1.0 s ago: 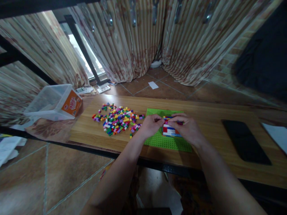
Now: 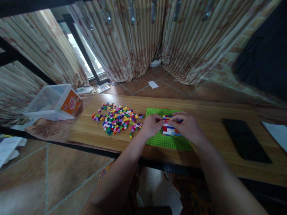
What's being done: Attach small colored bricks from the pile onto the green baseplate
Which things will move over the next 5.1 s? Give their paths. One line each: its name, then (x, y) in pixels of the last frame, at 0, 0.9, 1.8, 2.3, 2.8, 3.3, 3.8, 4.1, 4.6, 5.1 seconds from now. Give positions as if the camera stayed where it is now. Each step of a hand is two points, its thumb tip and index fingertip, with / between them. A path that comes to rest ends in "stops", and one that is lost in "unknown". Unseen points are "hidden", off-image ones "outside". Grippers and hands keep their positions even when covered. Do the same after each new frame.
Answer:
left hand: (164, 121)/(164, 124) (165, 122)/(164, 122) (136, 117)/(140, 114) (140, 118)/(142, 118) (139, 116)/(140, 117) (159, 125)/(165, 125) (163, 128)/(165, 125) (163, 128)/(165, 125) (163, 128)/(166, 122) (149, 125)/(155, 122)

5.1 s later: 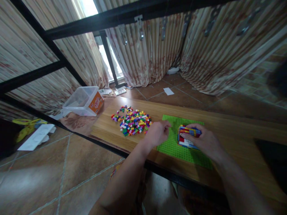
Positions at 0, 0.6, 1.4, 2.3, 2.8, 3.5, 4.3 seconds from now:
small light pink brick: hidden hidden hidden (180, 128) (181, 129) (182, 133) hidden
left hand: (165, 131)/(171, 129) (154, 130)/(156, 132) (156, 128)/(158, 131) (181, 131)/(182, 134) (183, 132)/(182, 132) (181, 132)/(182, 131) (179, 131)/(182, 132)
right hand: (182, 133)/(185, 129) (187, 128)/(186, 129) (190, 128)/(188, 128) (192, 127)/(190, 127) (191, 127)/(189, 127) (185, 130)/(184, 125) (193, 136)/(192, 124)

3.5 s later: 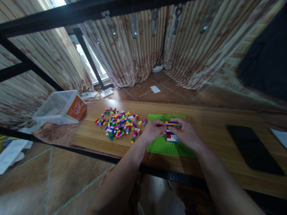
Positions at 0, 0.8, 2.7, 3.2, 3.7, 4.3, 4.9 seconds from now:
left hand: (166, 129)/(167, 128) (164, 128)/(167, 128) (142, 121)/(146, 120) (120, 118)/(123, 116) (102, 115)/(104, 113) stops
right hand: (169, 126)/(169, 122) (177, 131)/(175, 120) unknown

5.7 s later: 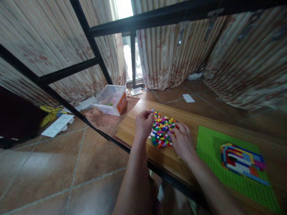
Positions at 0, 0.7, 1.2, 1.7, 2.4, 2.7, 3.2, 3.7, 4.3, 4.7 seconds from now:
small purple brick: hidden (275, 161) (262, 164) (255, 163) (257, 160) (259, 163) stops
left hand: (153, 115)/(155, 114) (198, 136)/(203, 140) (218, 148)/(222, 148) (221, 150)/(226, 152) (222, 152)/(228, 154) (220, 153)/(225, 154) (209, 139)/(213, 140) (177, 117)/(175, 115) (177, 126)/(180, 127) (185, 139)/(184, 139)
right hand: (169, 132)/(168, 133) (279, 165)/(269, 161) (267, 168)/(256, 166) (255, 164)/(249, 161) (249, 162)/(251, 151) (247, 160)/(249, 150) (282, 157)/(278, 152) (190, 159)/(187, 160) (181, 153)/(182, 155) (188, 153)/(186, 154)

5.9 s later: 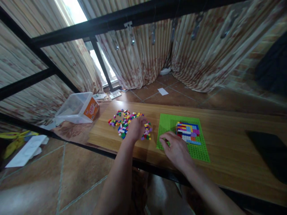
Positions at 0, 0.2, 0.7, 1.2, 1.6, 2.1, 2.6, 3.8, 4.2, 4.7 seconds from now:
small lime green brick: hidden hidden hidden hidden hidden (170, 134) (195, 131) hidden hidden hidden
left hand: (143, 122)/(148, 122) (139, 125)/(144, 124) (136, 129)/(142, 126) (141, 133)/(144, 132) (145, 127)/(148, 128) (174, 139)/(172, 137) (181, 131)/(181, 132) (176, 130)/(179, 131) (169, 128)/(172, 129) (142, 128)/(144, 128)
right hand: (162, 138)/(159, 141) (161, 139)/(159, 142) (159, 140)/(158, 143) (159, 141)/(157, 144) (160, 138)/(158, 140) (170, 139)/(167, 139) (196, 134)/(193, 132) (192, 128)/(198, 124) stops

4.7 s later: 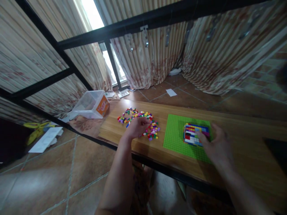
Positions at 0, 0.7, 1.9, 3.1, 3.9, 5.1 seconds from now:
left hand: (150, 126)/(151, 127) (158, 129)/(159, 132) (191, 135)/(197, 127) (191, 134)/(196, 128) (190, 134)/(195, 129) (185, 133)/(192, 126)
right hand: (199, 131)/(209, 125) (208, 129)/(211, 125) (206, 131)/(204, 127) (196, 131)/(193, 132) (196, 131)/(193, 133) (195, 134)/(191, 134)

